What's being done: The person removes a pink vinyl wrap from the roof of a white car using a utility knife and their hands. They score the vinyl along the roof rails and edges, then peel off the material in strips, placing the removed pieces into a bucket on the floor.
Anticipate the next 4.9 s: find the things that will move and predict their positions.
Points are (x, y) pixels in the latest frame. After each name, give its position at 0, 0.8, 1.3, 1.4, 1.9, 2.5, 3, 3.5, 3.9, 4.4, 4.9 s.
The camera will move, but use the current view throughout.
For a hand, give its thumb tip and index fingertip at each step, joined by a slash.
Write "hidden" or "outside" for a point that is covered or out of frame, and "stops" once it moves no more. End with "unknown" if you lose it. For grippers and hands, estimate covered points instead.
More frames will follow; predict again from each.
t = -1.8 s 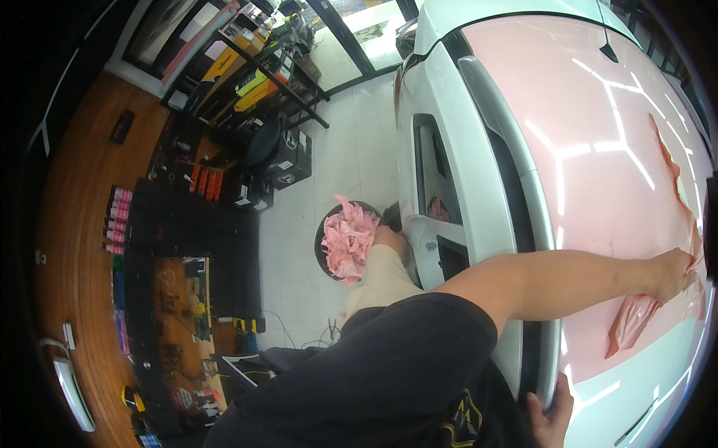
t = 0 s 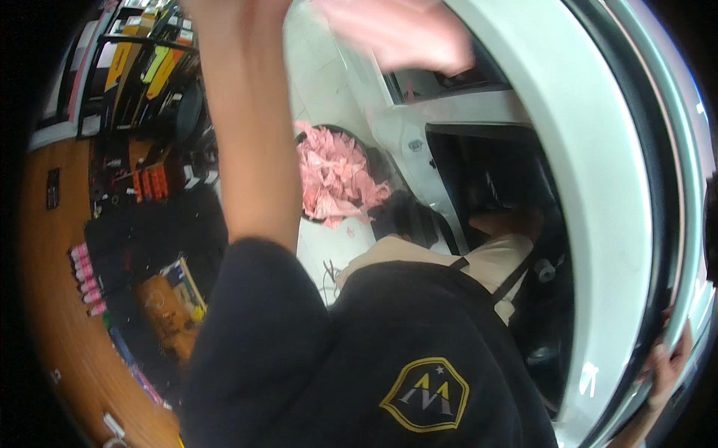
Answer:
slim utility knife: hidden hidden hidden hidden hidden hidden hidden hidden (700, 309) hidden (682, 277)
right hand: (656, 346)/(677, 309) (690, 284)/(690, 286) (681, 283)/(689, 278) (681, 287)/(692, 274) (668, 283)/(694, 269) (656, 298)/(670, 297) (656, 292)/(664, 303) (692, 321)/(689, 310) (693, 330)/(694, 329) unknown

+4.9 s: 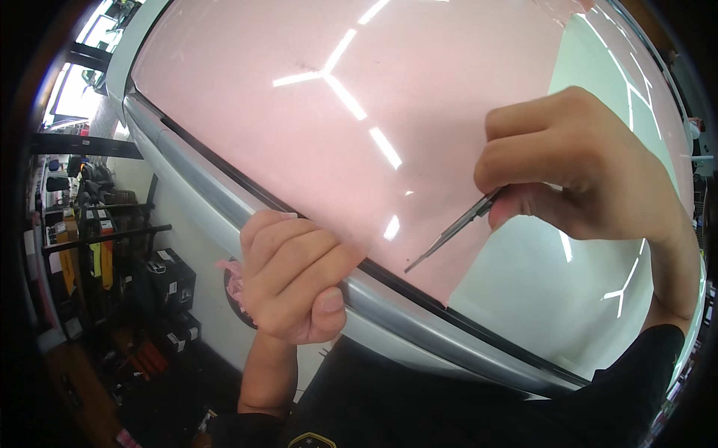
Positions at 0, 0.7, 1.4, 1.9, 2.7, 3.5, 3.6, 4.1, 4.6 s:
slim utility knife: (462, 222) (439, 207) (483, 108) (546, 11) outside (641, 65) (633, 89) (643, 97) (643, 97)
left hand: (351, 288)/(350, 251) (343, 287)/(341, 255) (345, 291)/(344, 255) (348, 293)/(346, 264) (348, 289)/(350, 256) (337, 272)/(344, 245) (334, 269)/(342, 242) (423, 69)/(424, 52) outside
right hand: (512, 217)/(503, 191) (472, 220)/(469, 212) (513, 90)/(487, 95) (567, 8)/(544, 1) outside (647, 81)/(634, 62) (642, 103)/(632, 85) outside/(590, 3) (560, 20)/(564, 22)

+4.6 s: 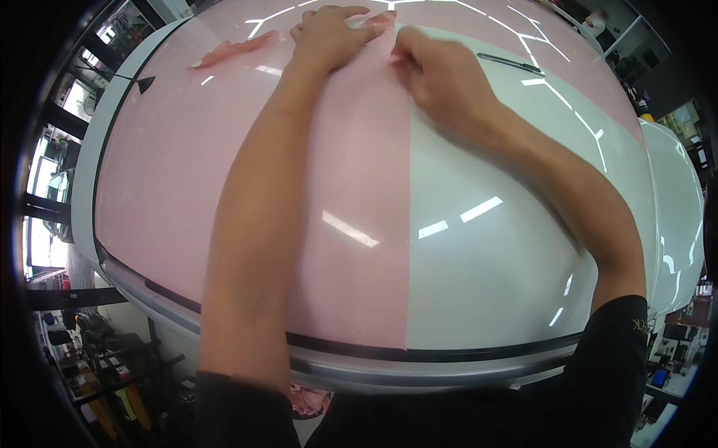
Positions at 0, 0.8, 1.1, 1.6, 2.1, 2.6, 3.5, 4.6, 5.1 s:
narrow pink vinyl strip: (397, 56) (385, 81) (404, 20) (420, 60) (422, 70) (414, 71) hidden (385, 68) (399, 88)
left hand: (379, 30)/(363, 13) (367, 39)/(383, 18) (376, 68)/(396, 42) (390, 24)/(378, 8) (374, 9)/(369, 27) (365, 7)/(362, 24) outside/(354, 18) outside/(347, 16) outside/(362, 18)
right hand: (401, 59)/(406, 55) (398, 84)/(398, 72) outside/(411, 6) outside/(426, 16) (414, 12)/(409, 23) (388, 39)/(399, 39) (377, 68)/(389, 63) (395, 69)/(407, 66) (419, 91)/(429, 89)

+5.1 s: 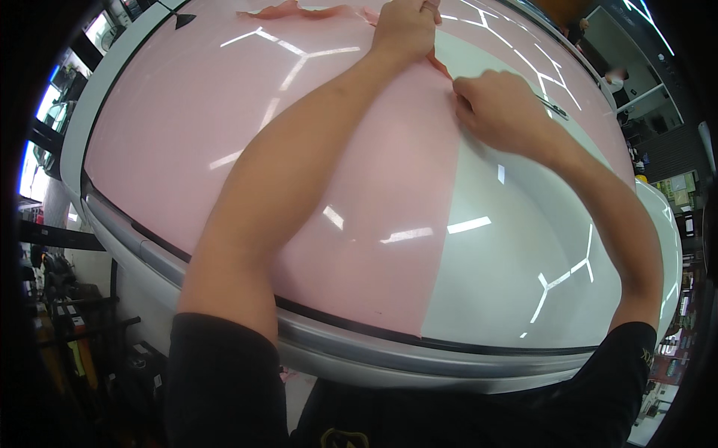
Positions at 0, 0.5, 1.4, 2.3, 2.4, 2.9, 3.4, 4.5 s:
narrow pink vinyl strip: (452, 94) (468, 123) (453, 291) (297, 387) (277, 417) (176, 384) (267, 389) (255, 376)
left hand: outside/(426, 22) outside/(436, 16) (416, 256)/(437, 243) outside/(210, 433) outside (162, 404)/(156, 344) (237, 375)/(233, 354) (258, 374)/(250, 374)
right hand: (467, 103)/(474, 104) (499, 175)/(502, 173) (489, 415)/(493, 397) (352, 355)/(357, 338) (323, 398)/(324, 387) (220, 411)/(212, 374) (426, 263)/(450, 266) (265, 378)/(262, 378)

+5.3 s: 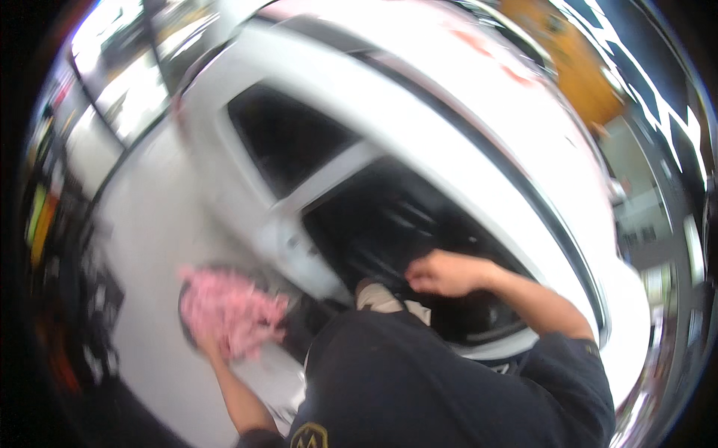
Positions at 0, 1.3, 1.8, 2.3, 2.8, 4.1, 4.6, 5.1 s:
slim utility knife: hidden (512, 93) (279, 264) (265, 297) (274, 302) (180, 361) (222, 294) (247, 272)
left hand: (210, 318)/(202, 315) (359, 235)/(353, 206) (274, 265)/(293, 256) (265, 305)/(286, 320) (284, 308)/(297, 300) (172, 366)/(174, 353) (208, 293)/(210, 282) (237, 267)/(236, 260)
right hand: (424, 284)/(423, 284) (520, 123)/(514, 117) (319, 284)/(313, 289) (319, 266)/(324, 271) (293, 268)/(295, 265) (230, 335)/(228, 330) (248, 296)/(251, 298) (280, 274)/(275, 272)

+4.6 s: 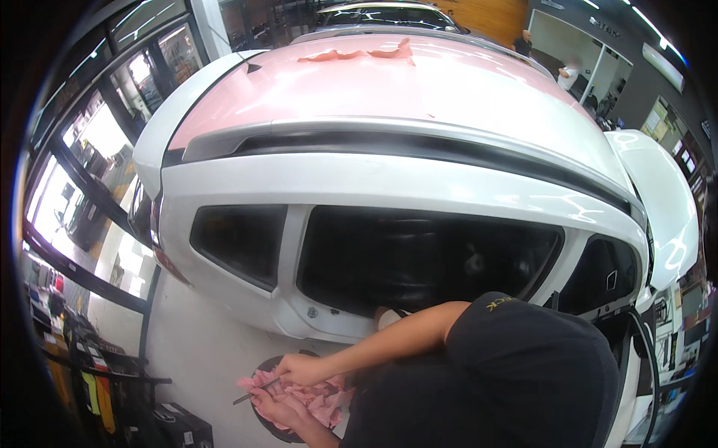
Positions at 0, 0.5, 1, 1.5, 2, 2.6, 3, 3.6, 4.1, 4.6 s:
slim utility knife: (258, 389) (264, 364) (260, 365) (261, 329) (324, 150) (440, 45) (421, 52) (432, 64) (420, 117) (415, 106)
left hand: (249, 393)/(249, 385) (258, 364)/(257, 359) (252, 364)/(253, 356) (248, 337)/(255, 326) (307, 162)/(309, 150) (374, 92)/(371, 101) (395, 93)/(385, 106) (382, 134)/(377, 132) stops
right hand: (280, 381)/(284, 382) (292, 353)/(288, 354) (287, 352)/(278, 349) (286, 343)/(279, 331) (364, 154)/(350, 147) (441, 50)/(440, 59) (424, 53)/(424, 58) (439, 66)/(432, 66) (433, 110)/(422, 105) (425, 106)/(419, 104)

